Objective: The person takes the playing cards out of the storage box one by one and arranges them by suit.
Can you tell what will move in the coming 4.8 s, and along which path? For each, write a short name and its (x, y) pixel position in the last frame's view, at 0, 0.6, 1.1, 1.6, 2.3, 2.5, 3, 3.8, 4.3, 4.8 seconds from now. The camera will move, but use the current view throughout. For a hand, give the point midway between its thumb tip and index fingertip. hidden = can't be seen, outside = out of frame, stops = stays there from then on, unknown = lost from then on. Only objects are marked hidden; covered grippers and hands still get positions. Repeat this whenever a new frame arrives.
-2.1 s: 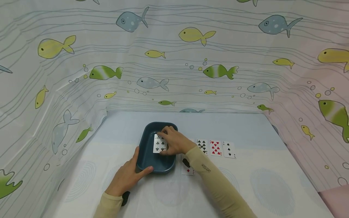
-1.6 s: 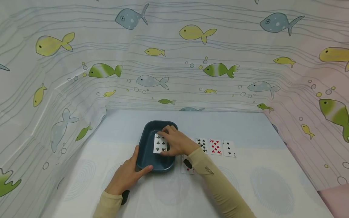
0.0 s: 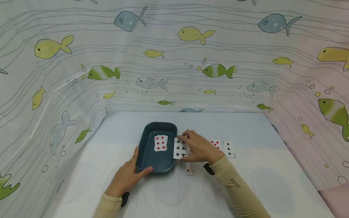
six of clubs card: (181, 148) (193, 153) (200, 159) (203, 164) (202, 165) (202, 165) (201, 168) stops
right hand: (176, 149) (188, 154) (196, 160) (198, 165) (198, 166) (198, 166) (197, 162) (183, 151) (172, 143) (164, 141)

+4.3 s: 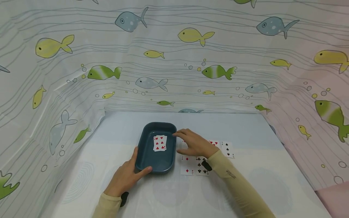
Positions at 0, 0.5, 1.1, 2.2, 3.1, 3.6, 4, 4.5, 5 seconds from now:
right hand: (172, 143) (163, 141) (158, 140) (155, 143) (156, 143) (156, 140) (157, 140) (158, 140) (160, 141)

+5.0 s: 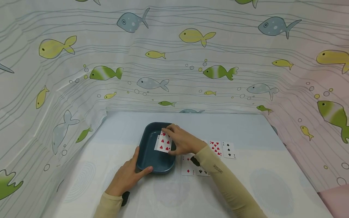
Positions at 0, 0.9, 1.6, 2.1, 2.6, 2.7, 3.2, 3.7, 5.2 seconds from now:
six of hearts card: (166, 142) (184, 150) (203, 154) (215, 161) (221, 166) (221, 166) (221, 165) stops
right hand: (161, 141) (179, 150) (199, 156) (211, 162) (217, 165) (217, 166) (217, 167) (205, 161) (175, 135)

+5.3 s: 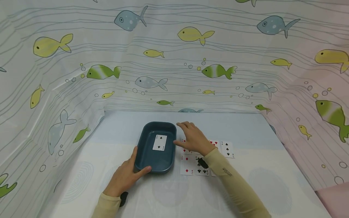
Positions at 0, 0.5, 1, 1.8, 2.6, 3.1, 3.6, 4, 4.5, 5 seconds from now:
two of spades card: (160, 142) (160, 142) (160, 142) (159, 143) (159, 143) (159, 142) (158, 142) (158, 140) (161, 138) (168, 138)
right hand: (172, 134) (166, 127) (158, 133) (155, 140) (156, 141) (156, 141) (154, 141) (154, 139) (157, 138) (163, 139)

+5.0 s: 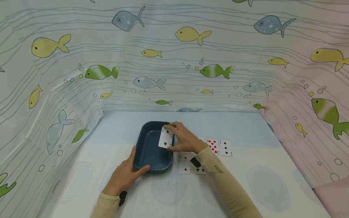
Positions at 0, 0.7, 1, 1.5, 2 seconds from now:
two of spades card: (166, 137) (178, 143) (186, 142) (200, 145) (215, 149)
right hand: (162, 138) (174, 143) (183, 142) (197, 145) (213, 150)

